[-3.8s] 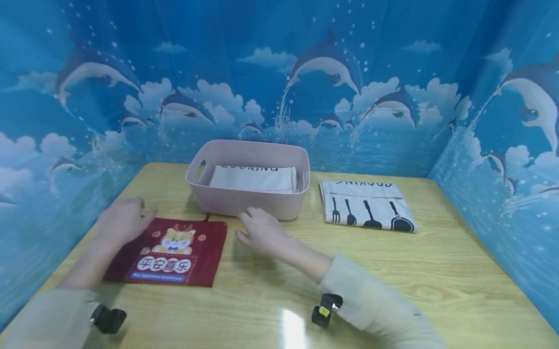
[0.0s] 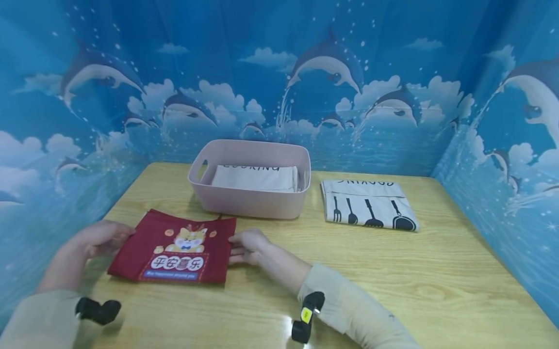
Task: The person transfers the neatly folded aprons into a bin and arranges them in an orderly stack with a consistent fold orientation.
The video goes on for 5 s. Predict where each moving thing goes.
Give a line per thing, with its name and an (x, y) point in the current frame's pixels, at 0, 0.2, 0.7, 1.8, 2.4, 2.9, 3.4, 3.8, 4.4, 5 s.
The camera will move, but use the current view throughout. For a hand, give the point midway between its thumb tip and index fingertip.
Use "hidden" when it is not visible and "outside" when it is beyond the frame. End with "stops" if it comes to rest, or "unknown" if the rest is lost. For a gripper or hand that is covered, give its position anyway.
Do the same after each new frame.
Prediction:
folded red apron with cartoon dog print: (176, 248) (176, 248) (175, 242) (189, 210) (213, 197) (227, 190) (237, 187) (243, 181) (247, 171) (246, 165)
left hand: (138, 237) (139, 236) (127, 227) unknown
right hand: (225, 240) (226, 240) (227, 232) (246, 197) (268, 182) (280, 173) (288, 168) (293, 163) (296, 157) (296, 154)

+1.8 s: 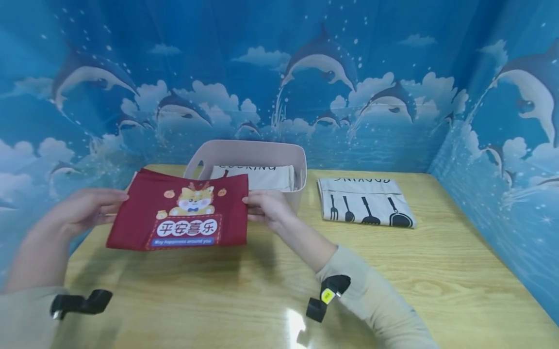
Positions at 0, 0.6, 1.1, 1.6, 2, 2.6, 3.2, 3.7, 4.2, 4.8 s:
folded red apron with cartoon dog print: (183, 211) (205, 198) (218, 192) (229, 188) (234, 182) (239, 172) (239, 165) (243, 164) (248, 165) (249, 178)
right hand: (242, 197) (263, 182) (275, 172) (284, 168) (288, 162) (291, 156) (292, 154) (293, 152) (296, 150) (299, 151)

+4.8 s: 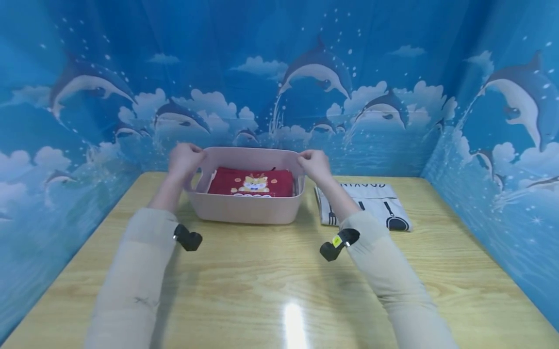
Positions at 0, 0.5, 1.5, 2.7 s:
left hand: (203, 155) (222, 165) (292, 177) (342, 201)
right hand: (297, 157) (304, 166) (342, 176) (389, 185)

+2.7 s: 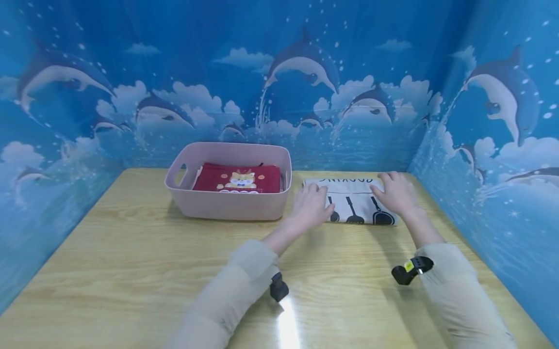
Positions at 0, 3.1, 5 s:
folded white apron with utensil print: (351, 201) (356, 214) (345, 211)
left hand: (329, 197) (315, 204) (302, 194)
right hand: (376, 180) (391, 212) unknown

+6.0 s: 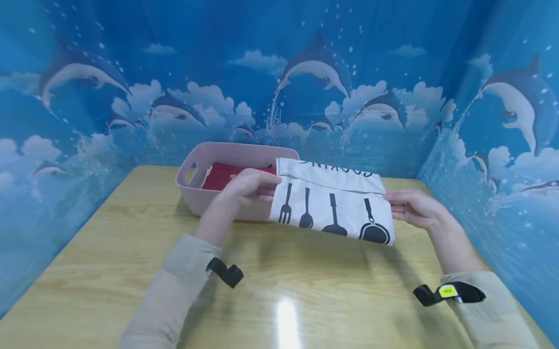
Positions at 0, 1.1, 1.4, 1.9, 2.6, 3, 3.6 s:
folded white apron with utensil print: (332, 200) (298, 181) (286, 177) (272, 172) (258, 166) (251, 166) hidden
left hand: (282, 179) (248, 165) (237, 161) (221, 156) (209, 151) (203, 150) unknown
right hand: (383, 197) (349, 175) (339, 169) (324, 163) (307, 156) (300, 156) unknown

